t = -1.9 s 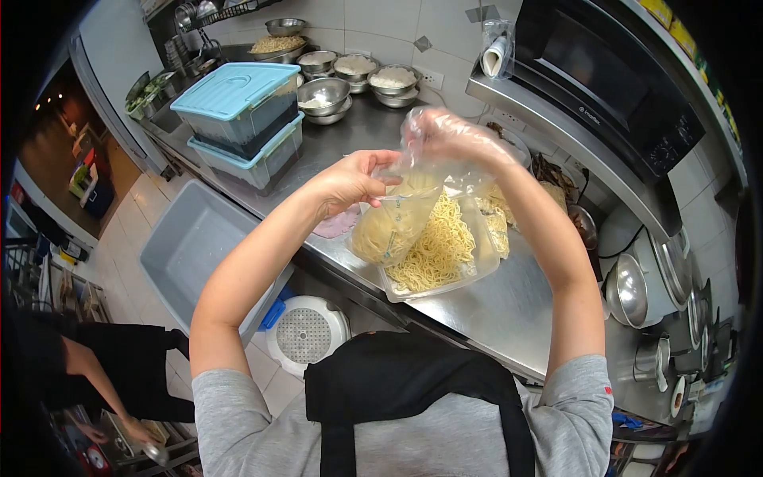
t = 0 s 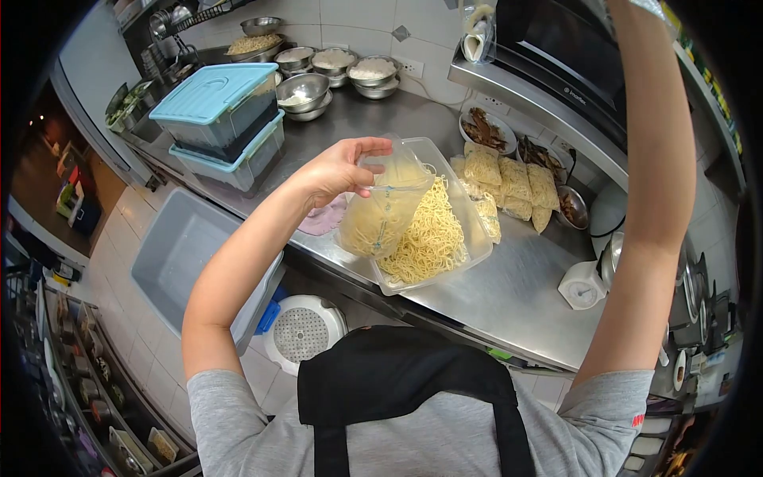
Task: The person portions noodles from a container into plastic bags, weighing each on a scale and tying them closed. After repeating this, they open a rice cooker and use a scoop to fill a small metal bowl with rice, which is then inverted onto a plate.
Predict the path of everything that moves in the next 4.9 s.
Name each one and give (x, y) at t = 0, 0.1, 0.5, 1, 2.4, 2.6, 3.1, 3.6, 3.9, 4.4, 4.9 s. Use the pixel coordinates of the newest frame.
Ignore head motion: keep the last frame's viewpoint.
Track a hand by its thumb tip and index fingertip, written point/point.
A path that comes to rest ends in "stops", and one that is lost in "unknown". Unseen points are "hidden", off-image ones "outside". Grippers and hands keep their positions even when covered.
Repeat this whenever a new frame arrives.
clear plastic bag of noodles: (381, 212) (381, 212) (379, 216) (619, 233) (651, 271) (673, 261) (567, 330) (573, 325) (554, 310) (538, 311) (524, 319)
left hand: (370, 183)/(389, 143) (370, 183)/(389, 144) (367, 185)/(385, 145) (644, 188)/(653, 149) (672, 249)/(679, 231) (694, 239)/(702, 211) (553, 294)/(575, 285) (559, 289)/(552, 284) (564, 281)/(566, 258) (534, 320)/(547, 293) (521, 314)/(526, 310)
right hand: outside outside (395, 130)/(393, 116) (583, 312)/(581, 310) (597, 381)/(596, 383) (596, 377)/(594, 380) (573, 335)/(577, 323) (596, 314)/(596, 313) (587, 313)/(587, 311) (568, 338)/(578, 309) (528, 324)/(537, 316)

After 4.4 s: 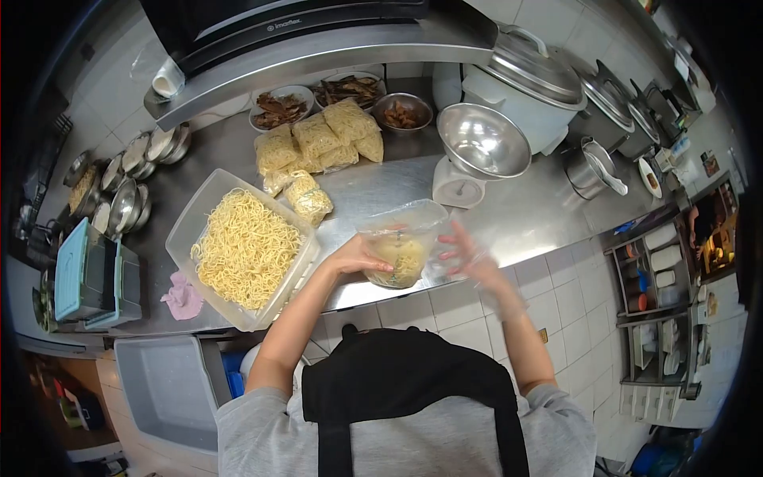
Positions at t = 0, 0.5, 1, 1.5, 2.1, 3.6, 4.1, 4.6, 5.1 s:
clear plastic bag of noodles: (398, 255) (394, 269) (376, 255) (376, 264) (371, 267) (364, 251) (381, 244) (354, 223) (329, 185)
left hand: (394, 271)/(402, 228) (387, 268)/(391, 259) (373, 230)/(375, 232) (363, 252)/(371, 245) (358, 246)/(368, 247) (345, 240)/(346, 240) (365, 261)/(366, 230) (366, 235)/(354, 222) (340, 267)/(323, 239)
right hand: (449, 266)/(450, 221) (404, 270)/(406, 258) (395, 220)/(394, 215) (387, 250)/(383, 240) (387, 248)/(388, 244) (370, 224)/(373, 228) (381, 218)/(387, 219) (371, 225)/(360, 220) (327, 176)/(342, 171)

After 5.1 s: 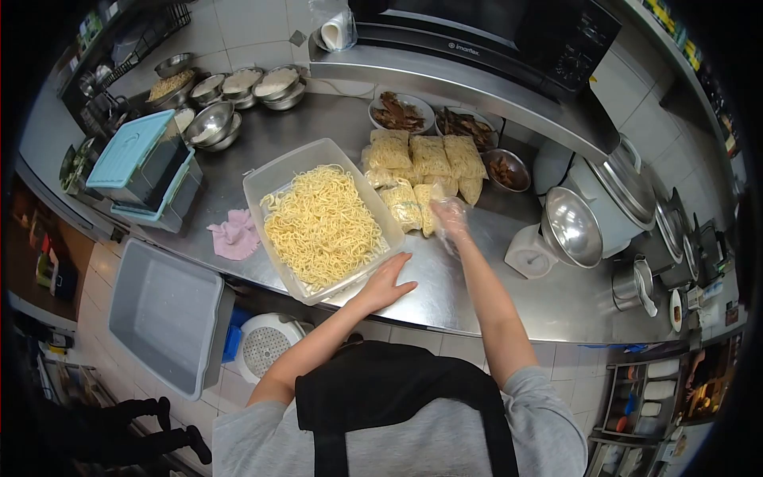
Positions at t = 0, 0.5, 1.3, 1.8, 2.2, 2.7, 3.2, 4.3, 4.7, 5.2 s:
clear plastic bag of noodles: (402, 205) (402, 205) (398, 211) (437, 228) (461, 283) (473, 288) (473, 290) (473, 290) (470, 283) (464, 273)
left hand: (415, 282)/(408, 250) (432, 288)/(424, 246) (426, 315)/(426, 275) (424, 276)/(425, 262) (460, 286)/(462, 268) (476, 277)/(480, 265) (479, 267)/(477, 268) (470, 263)/(465, 261) (474, 255)/(464, 253) (457, 256)/(456, 254)
right hand: (429, 196)/(440, 198) (474, 201)/(467, 196) (398, 194)/(408, 188) (442, 221)/(446, 209) (484, 280)/(485, 272) (522, 238)/(514, 242) (498, 273)/(493, 272) (501, 257)/(505, 257) (513, 255)/(513, 258) (505, 245)/(505, 247)

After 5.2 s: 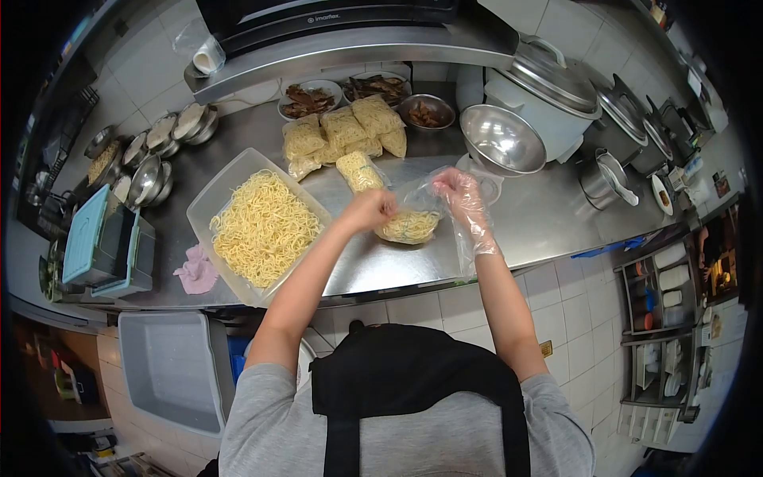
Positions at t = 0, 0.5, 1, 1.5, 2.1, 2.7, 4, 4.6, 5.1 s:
clear plastic bag of noodles: (408, 224) (405, 221) (402, 223) (406, 235) (395, 222) (402, 233) (396, 244) stops
left hand: (392, 210)/(391, 208) (406, 209)/(406, 202) (401, 194)/(401, 200) (386, 202)/(388, 200) (385, 176)/(384, 179) (399, 198)/(394, 206) (385, 227)/(382, 228) (376, 214)/(376, 215) (380, 214)/(375, 218)
right hand: (433, 182)/(434, 183) (432, 165)/(433, 171) (416, 187)/(416, 192) (418, 197)/(419, 198) (420, 187)/(419, 191) (409, 199)/(407, 202) (388, 215)/(391, 208) (391, 207)/(392, 206) (391, 204)/(393, 202)

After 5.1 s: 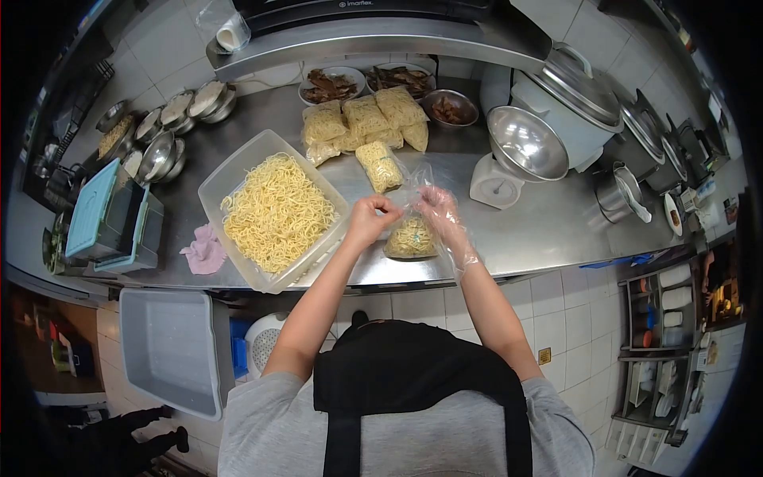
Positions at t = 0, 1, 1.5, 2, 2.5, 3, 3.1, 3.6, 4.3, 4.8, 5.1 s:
left hand: (399, 207)/(393, 210) (411, 218)/(417, 215) (398, 214)/(398, 208) (398, 204)/(398, 210) (408, 218)/(408, 219) (412, 199)/(406, 207) (410, 196)/(406, 202) (433, 223)/(425, 215) (418, 224)/(415, 222) (403, 220)/(401, 222) (401, 221)/(398, 220)
right hand: (411, 198)/(414, 197) (450, 184)/(451, 183) (430, 207)/(430, 206) (429, 206)/(431, 201) (430, 215)/(429, 216) (425, 206)/(426, 199) (434, 192)/(429, 191) (427, 196)/(429, 201) (428, 216)/(431, 217) (435, 210)/(433, 204) (413, 221)/(411, 216)

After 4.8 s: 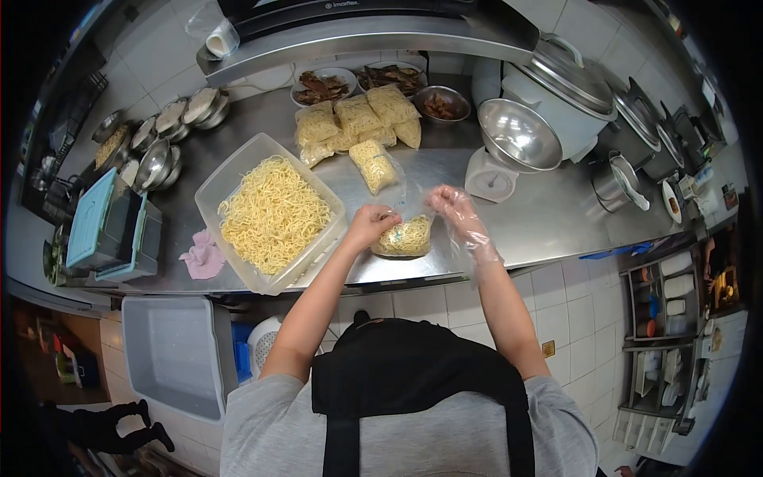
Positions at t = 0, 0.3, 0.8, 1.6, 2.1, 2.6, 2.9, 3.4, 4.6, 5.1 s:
clear plastic bag of noodles: (374, 166) (374, 166) (374, 166) (374, 166) (374, 166) (374, 166) (374, 166) (374, 166) (424, 226) (444, 247)
clear plastic bag of noodles: (403, 236) (400, 239) (408, 241) (403, 235) (411, 231) (424, 221) (417, 199) (427, 182) (410, 156) (410, 156)
left hand: (398, 217)/(397, 219) (396, 218)/(393, 217) (403, 256)/(401, 255) (387, 210)/(382, 223) (405, 237)/(408, 215) (424, 219)/(438, 213) (424, 208)/(413, 199) (408, 239)/(390, 193) (420, 223)/(398, 168) (441, 232)/(433, 228)
right hand: (429, 205)/(427, 199) (408, 217)/(406, 212) (426, 261)/(421, 253) (415, 207)/(415, 217) (415, 208)/(420, 213) (459, 197)/(435, 196) (430, 199)/(429, 186) (424, 170)/(425, 165) (417, 179)/(422, 181) (483, 240)/(471, 217)

